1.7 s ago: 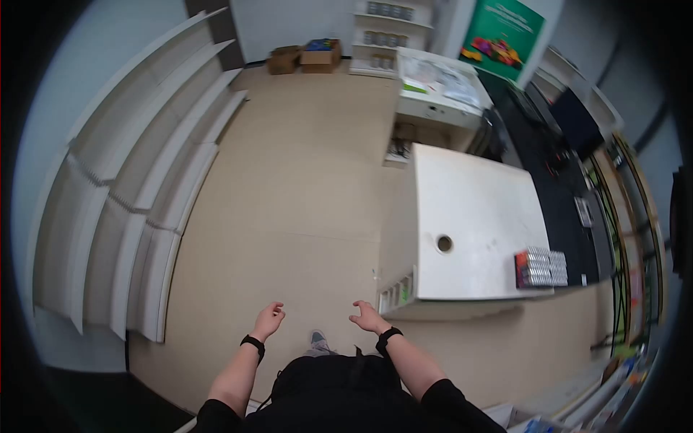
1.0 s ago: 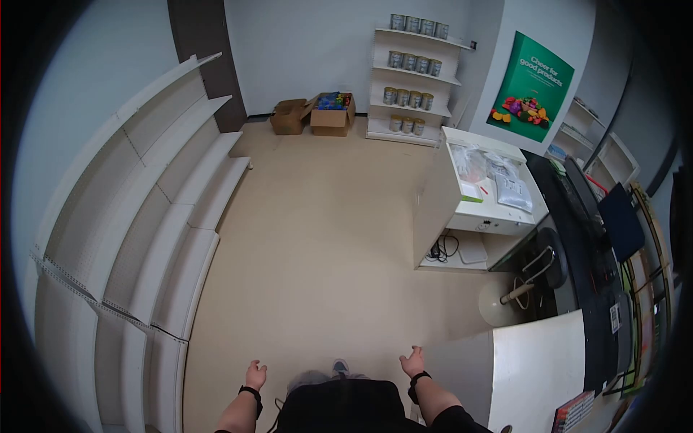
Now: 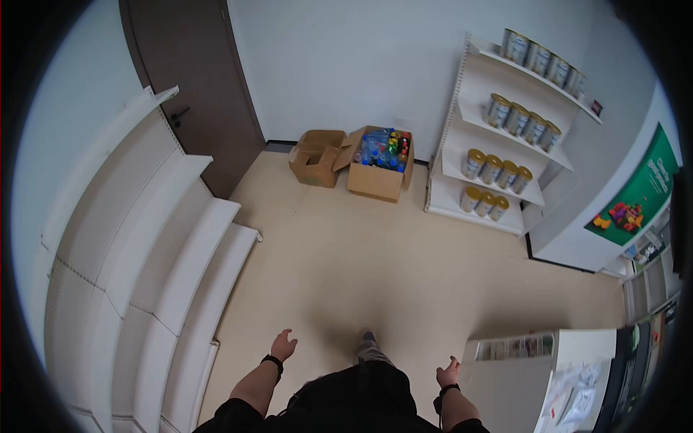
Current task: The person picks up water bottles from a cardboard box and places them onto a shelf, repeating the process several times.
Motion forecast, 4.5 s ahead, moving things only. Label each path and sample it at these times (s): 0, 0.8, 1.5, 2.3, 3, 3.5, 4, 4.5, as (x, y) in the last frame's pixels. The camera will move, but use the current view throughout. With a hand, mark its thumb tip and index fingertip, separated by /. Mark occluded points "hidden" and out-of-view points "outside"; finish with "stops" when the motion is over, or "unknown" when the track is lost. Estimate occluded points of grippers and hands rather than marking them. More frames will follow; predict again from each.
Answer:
blue-capped water bottle: hidden (365, 129) (379, 135) (371, 129) (334, 160) (337, 304) outside hidden
blue-capped water bottle: hidden hidden (373, 145) (378, 129) (310, 144) (299, 297) outside hidden
left hand: (296, 341)/(290, 330) (320, 166)/(319, 165) (367, 137)/(374, 136) (362, 134)/(371, 134) (325, 163)/(341, 172) (326, 294)/(343, 321) outside unknown
right hand: (440, 371)/(453, 357) (404, 181)/(412, 174) (364, 155)/(363, 156) (367, 139)/(375, 148) (316, 166)/(313, 184) (312, 300)/(297, 331) outside unknown

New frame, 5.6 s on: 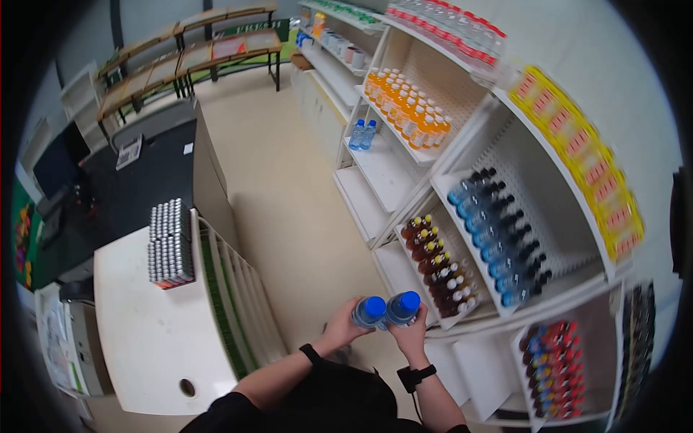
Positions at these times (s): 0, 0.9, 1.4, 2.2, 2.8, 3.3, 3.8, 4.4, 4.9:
blue-capped water bottle: (368, 313) (361, 139) (362, 142) (366, 147) (368, 147) (368, 147) hidden hidden hidden
blue-capped water bottle: (402, 310) (367, 131) (367, 128) (370, 129) (375, 131) (375, 131) hidden hidden hidden
left hand: (373, 329)/(365, 300) (363, 150)/(357, 141) (361, 154)/(352, 148) (362, 158)/(354, 155) (287, 178)/(282, 177) (309, 373)/(306, 376) outside outside unknown
right hand: (386, 321)/(413, 301) (370, 149)/(379, 144) (370, 144)/(378, 140) (372, 146)/(380, 142) (355, 180)/(361, 176) (295, 268)/(284, 258) outside outside unknown

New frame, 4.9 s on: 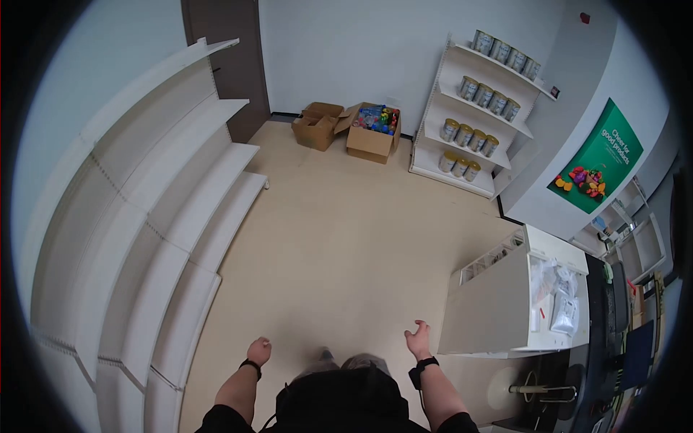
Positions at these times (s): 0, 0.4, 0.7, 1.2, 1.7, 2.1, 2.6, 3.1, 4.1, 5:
blue-capped water bottle: hidden hidden hidden (376, 128) (376, 128) (375, 124) (369, 110) (363, 99) (345, 101) (293, 264)
blue-capped water bottle: hidden hidden hidden (384, 131) (384, 131) (384, 131) (383, 131) (385, 126) (332, 105) (264, 273)
left hand: (270, 344)/(268, 341) (302, 215)/(301, 211) (307, 166)/(305, 164) (341, 108)/(342, 106) (360, 96)/(363, 93) (364, 108)/(371, 107) (364, 108)/(369, 108) (361, 99)/(362, 98) (337, 94)/(347, 101) (292, 249)/(297, 271)
right hand: (407, 333)/(418, 321) (410, 232)/(419, 226) (387, 154)/(394, 149) (389, 117)/(395, 115) (373, 116)/(378, 118) (370, 123)/(375, 129) (385, 124)/(381, 126) (387, 118)/(387, 123) (331, 91)/(332, 99) (275, 251)/(253, 268)

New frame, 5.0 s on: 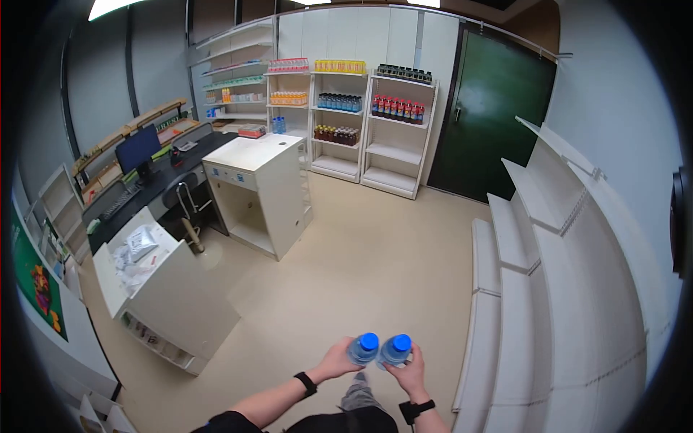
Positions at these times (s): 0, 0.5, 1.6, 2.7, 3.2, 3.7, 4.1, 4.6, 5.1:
blue-capped water bottle: (363, 350) (350, 206) (319, 120) (281, 122) (284, 123) (287, 129) stops
blue-capped water bottle: (394, 351) (370, 208) (327, 117) (287, 123) stops
left hand: (364, 365)/(359, 345) (355, 216)/(348, 207) (322, 124)/(316, 122) (284, 126)/(280, 125) (286, 126)/(282, 125) (287, 133)/(285, 136) (286, 135)/(285, 136) (286, 134)/(284, 135) (275, 128)/(273, 129)
right hand: (383, 364)/(404, 343) (365, 216)/(374, 204) (326, 121)/(327, 118) (287, 126)/(290, 124) (288, 125)/(291, 124) (290, 128)/(291, 128) (287, 130)/(287, 130) (290, 131)/(292, 131) (287, 125)/(286, 124)

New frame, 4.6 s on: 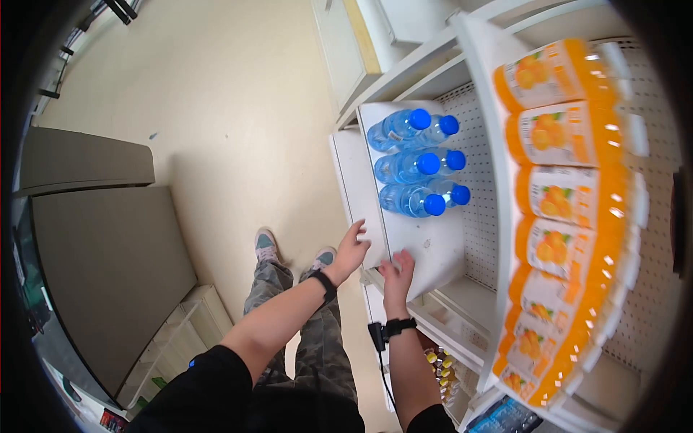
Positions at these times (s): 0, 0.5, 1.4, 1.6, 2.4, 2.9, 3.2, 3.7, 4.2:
left hand: (367, 242)/(363, 222) (237, 382)/(233, 366) outside outside outside outside outside outside (118, 431)/(117, 429)
right hand: (385, 261)/(403, 250) (329, 367)/(337, 351) outside outside outside outside/(132, 432) outside outside (111, 424)/(111, 422)

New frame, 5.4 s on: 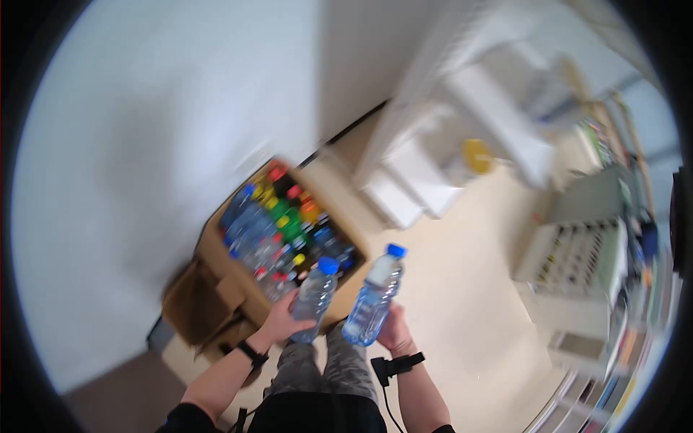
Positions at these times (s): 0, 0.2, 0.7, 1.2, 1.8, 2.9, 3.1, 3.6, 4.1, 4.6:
grayish blue-capped water bottle: (313, 300) (379, 350) outside outside outside (602, 405) (606, 396) (620, 363) (624, 338) (624, 328)
blue-capped water bottle: (375, 297) (437, 369) outside outside outside (597, 412) (602, 402) (619, 368) (624, 338) (621, 329)
left hand: (315, 325)/(305, 292) (368, 382)/(374, 334) outside outside outside (601, 407)/(604, 403) (605, 398)/(608, 394) (619, 366)/(622, 361) (624, 339)/(625, 335) (623, 329)/(624, 325)
right hand: (387, 304)/(367, 291) (423, 388)/(432, 357) outside outside outside (596, 411)/(597, 412) (602, 401)/(602, 402) (617, 369)/(619, 367) (623, 337)/(624, 338) (621, 328)/(621, 330)

